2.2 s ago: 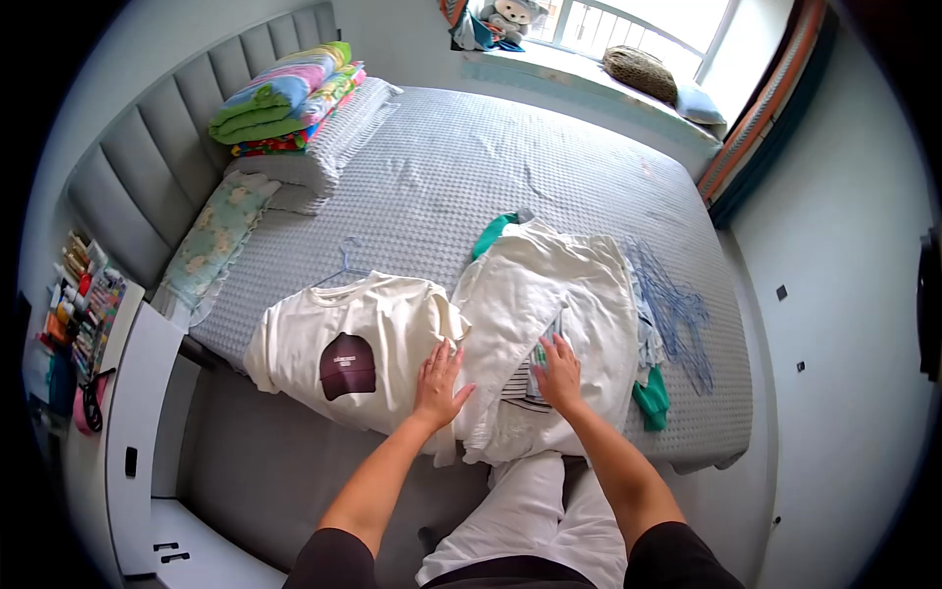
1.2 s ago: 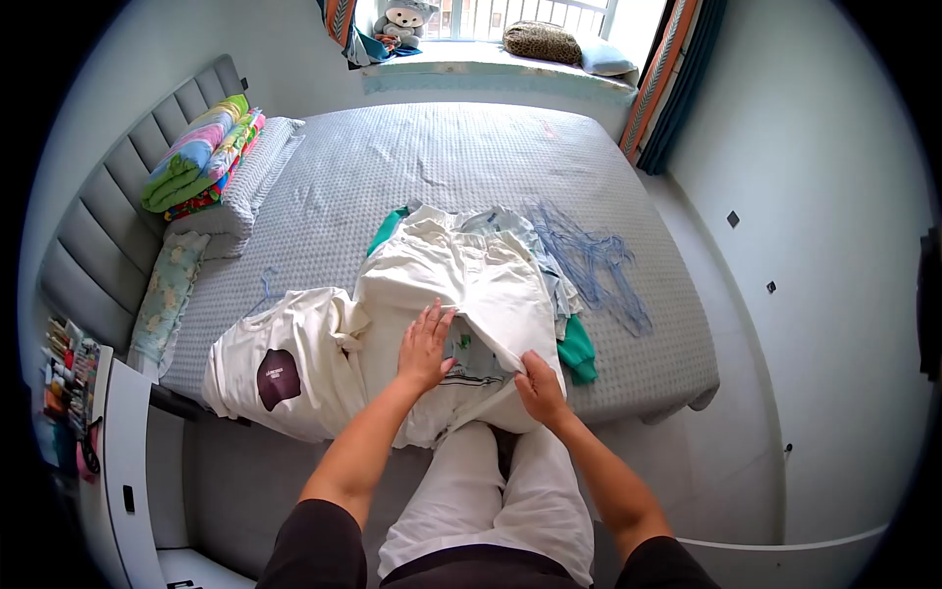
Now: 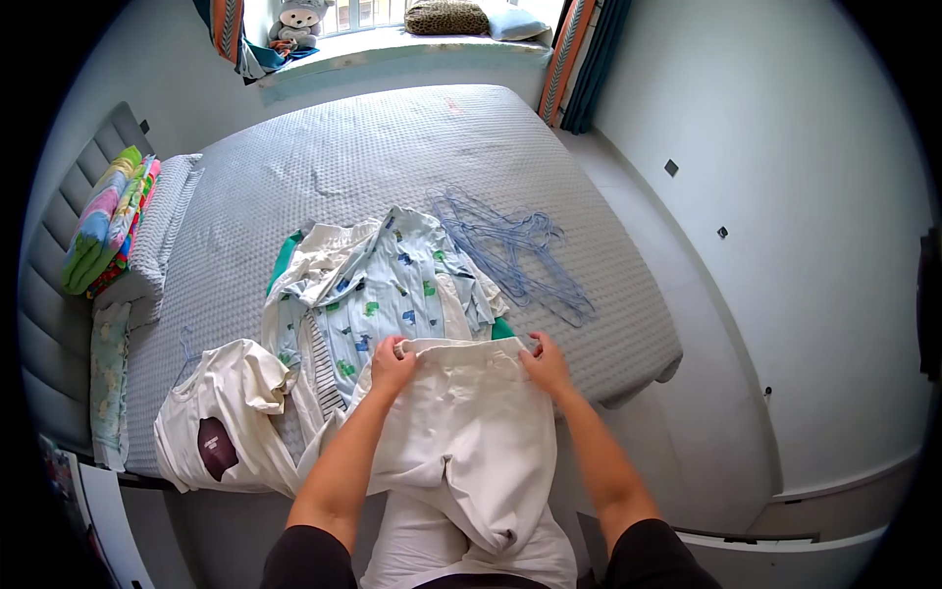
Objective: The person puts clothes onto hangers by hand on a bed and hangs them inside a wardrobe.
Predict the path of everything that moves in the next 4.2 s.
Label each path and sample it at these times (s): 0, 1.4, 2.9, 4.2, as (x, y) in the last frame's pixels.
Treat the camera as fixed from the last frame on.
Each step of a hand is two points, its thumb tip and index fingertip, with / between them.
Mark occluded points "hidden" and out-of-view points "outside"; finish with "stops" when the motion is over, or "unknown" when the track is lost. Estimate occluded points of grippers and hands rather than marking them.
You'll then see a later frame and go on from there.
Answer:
white trousers: (459, 434) (454, 439) (454, 500) (427, 474)
blue wire hanger: hidden (551, 318) (524, 390) (400, 360)
left hand: (408, 351)/(402, 343) (394, 360)/(391, 354) (479, 485)/(460, 447) (345, 458)/(340, 462)
right hand: (520, 355)/(531, 338) (564, 359)/(574, 363) (530, 422)/(520, 431) (502, 445)/(519, 427)

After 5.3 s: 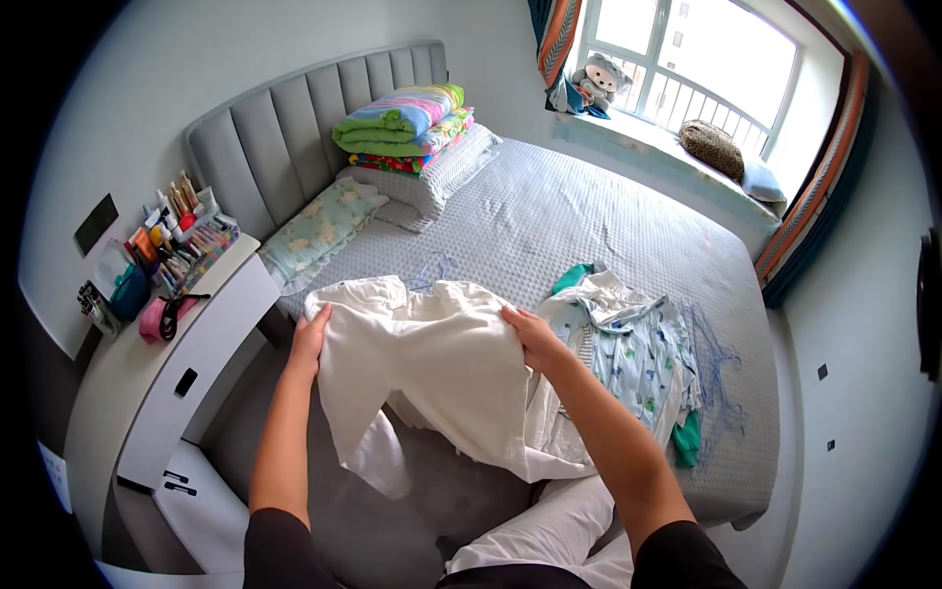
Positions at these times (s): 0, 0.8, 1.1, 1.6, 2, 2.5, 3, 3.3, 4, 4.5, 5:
white trousers: (419, 361) (441, 337) stops
light blue patterned shirt: (640, 361) (640, 361) (640, 361) (640, 361) (643, 363) (612, 486) (600, 483) (603, 485) (604, 486) (613, 491) (616, 500)
blue wire hanger: hidden hidden hidden hidden hidden hidden hidden (726, 428) (735, 436) (699, 414) (661, 432)
left hand: (329, 304)/(327, 302) (474, 403)/(461, 392) (445, 381)/(455, 372) (588, 415)/(604, 383) (613, 388)/(614, 385) (629, 458)/(619, 448) (621, 384)/(620, 393) (636, 415)/(641, 408) (611, 416)/(615, 411) (649, 415)/(649, 413) (637, 435)/(643, 437)
right hand: (501, 307)/(492, 309) (496, 417)/(499, 412) (466, 384)/(469, 383) (632, 432)/(644, 407) (671, 401)/(663, 405) (667, 489)/(655, 478) (689, 458)/(689, 451) (692, 460)/(704, 449) (728, 460)/(719, 464) (679, 467)/(687, 462) (636, 463)/(641, 457)

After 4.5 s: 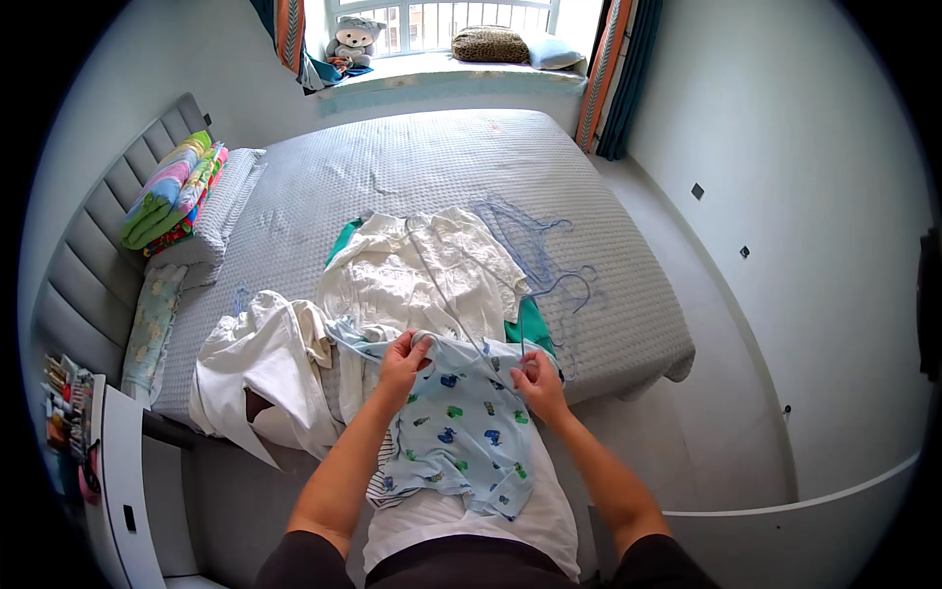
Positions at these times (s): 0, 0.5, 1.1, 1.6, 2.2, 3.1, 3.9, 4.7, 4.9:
light blue patterned shirt: (459, 427) (452, 439) (453, 434) (455, 446) (456, 448) (456, 432) (413, 410) (275, 382) (276, 383)
blue wire hanger: (500, 306) (442, 351) (491, 369) (484, 365) (454, 337) (424, 344) (365, 299) (236, 313) (238, 308)
left hand: (426, 339)/(429, 337) (396, 372)/(406, 371) (381, 342)/(385, 332) (442, 368)/(443, 352) (431, 359)/(428, 360) (390, 365)/(390, 361) (288, 365)/(298, 376) (200, 359)/(175, 353) (270, 377)/(251, 361)
right hand: (511, 372)/(519, 362) (430, 398)/(435, 388) (517, 367)/(509, 362) (466, 357)/(459, 367) (436, 383)/(444, 368) (515, 378)/(517, 370) (461, 315)/(475, 323) (267, 299)/(278, 291) (299, 341)/(302, 313)

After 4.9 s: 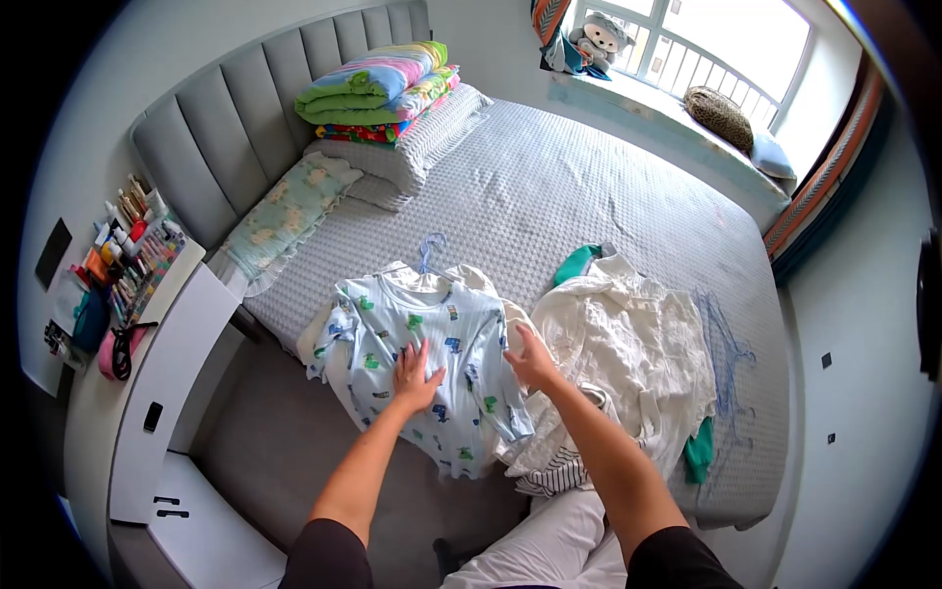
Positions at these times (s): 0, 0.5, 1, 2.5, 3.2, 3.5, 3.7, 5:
light blue patterned shirt: (427, 365) (415, 355) (410, 337) stops
striped tank top: (559, 468) (559, 468) (601, 457) (614, 468) (657, 494) (659, 499) (661, 502) (618, 488)
blue wire hanger: hidden hidden (740, 442) (717, 451) (738, 497) (707, 495) (701, 495) (618, 429)
left hand: (442, 371)/(424, 339) (475, 414)/(485, 402) (623, 438)/(624, 404) (614, 412)/(601, 405) (649, 458)/(654, 449) (641, 468)/(647, 447) (644, 485)/(649, 458) (581, 468)/(573, 467)
right hand: (503, 354)/(517, 323) (522, 423)/(518, 406) (651, 442)/(665, 432) (705, 474)/(712, 473) (746, 480)/(737, 497) (731, 491)/(723, 507) (723, 491)/(718, 503) (658, 464)/(654, 462)

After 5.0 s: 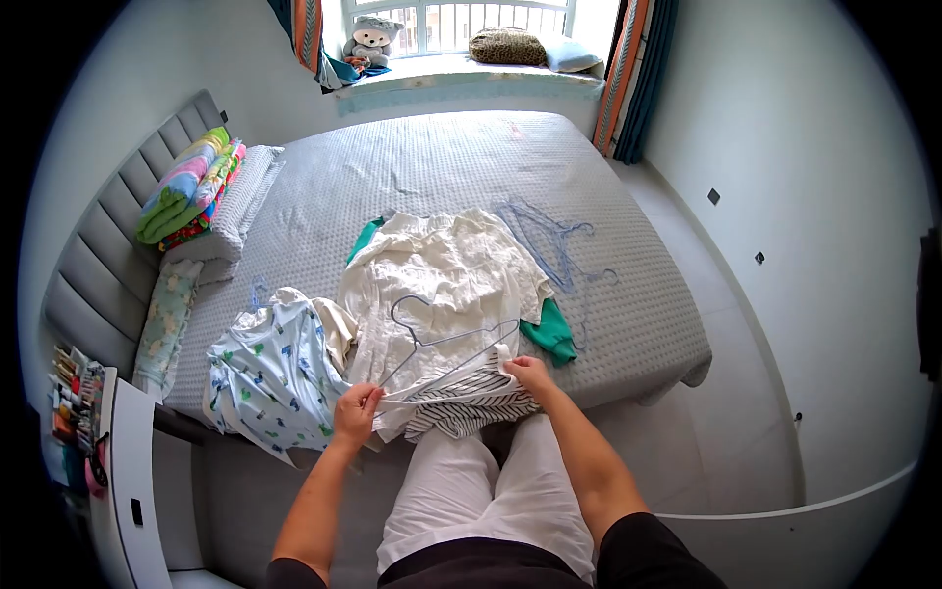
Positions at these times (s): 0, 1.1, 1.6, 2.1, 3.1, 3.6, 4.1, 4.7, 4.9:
light blue patterned shirt: (272, 371) (272, 371) (272, 371) (272, 371) (272, 371) (254, 368) (233, 399) (210, 422) (206, 405)
striped tank top: (459, 401) (318, 433) (269, 410) (305, 392) (294, 387) (299, 400) (285, 421) (265, 433) (263, 433)
blue wire hanger: hidden hidden hidden hidden hidden (258, 305) (247, 331) (228, 354) (234, 344)
blue wire hanger: (256, 300) (256, 300) hidden hidden hidden (260, 314) (256, 336) (239, 359) (244, 350)
blue wire hanger: (424, 349) (258, 348) (235, 323) (263, 317) (267, 317) (264, 324) (258, 342) (237, 366) (242, 358)
left hand: (379, 390)/(379, 394) (249, 413)/(250, 395) (211, 368)/(213, 374) (278, 377)/(252, 367) (274, 379)/(253, 370) (262, 373)/(235, 365) (232, 314)/(228, 308) (208, 316)/(214, 317) (201, 328)/(198, 299)
right hand: (502, 364)/(504, 365) (335, 358)/(343, 360) (277, 321)/(289, 325) (298, 322)/(306, 312) (276, 324)/(280, 305) (265, 339)/(283, 330) (276, 372)/(270, 347) (241, 384)/(235, 361) (226, 368)/(236, 358)

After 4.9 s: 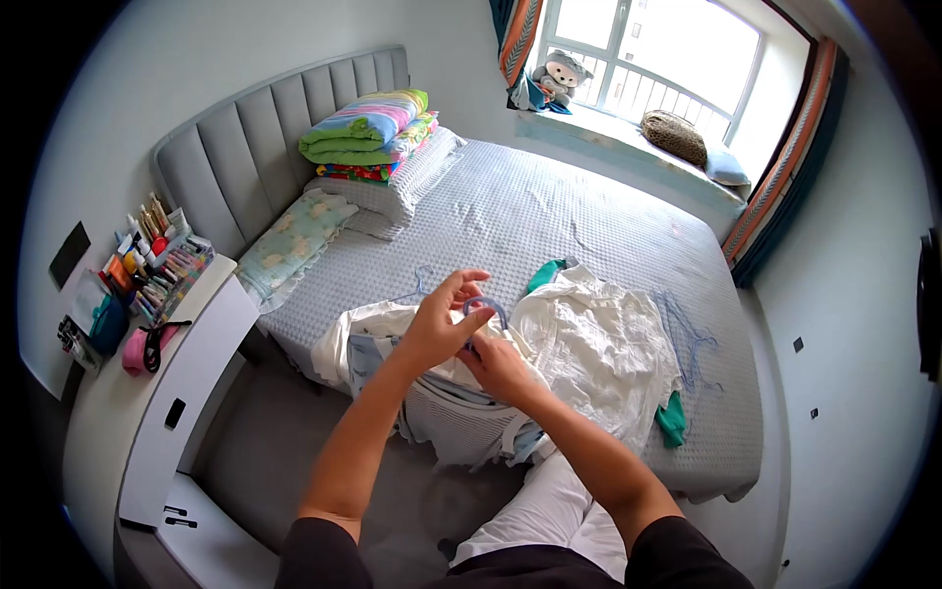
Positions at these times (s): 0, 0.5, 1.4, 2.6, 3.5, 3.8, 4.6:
light blue patterned shirt: (380, 368) (664, 435) hidden hidden hidden hidden hidden
striped tank top: (456, 424) (713, 494) hidden hidden hidden hidden hidden
blue wire hanger: (477, 333) (792, 441) hidden hidden hidden hidden hidden
blue wire hanger: (475, 340) (841, 464) hidden hidden hidden hidden hidden
blue wire hanger: (474, 348) (789, 453) hidden hidden hidden hidden hidden
left hand: (492, 312)/(488, 279) (709, 413)/(713, 378) unknown
right hand: (456, 352)/(468, 346) (797, 443)/(795, 442) unknown

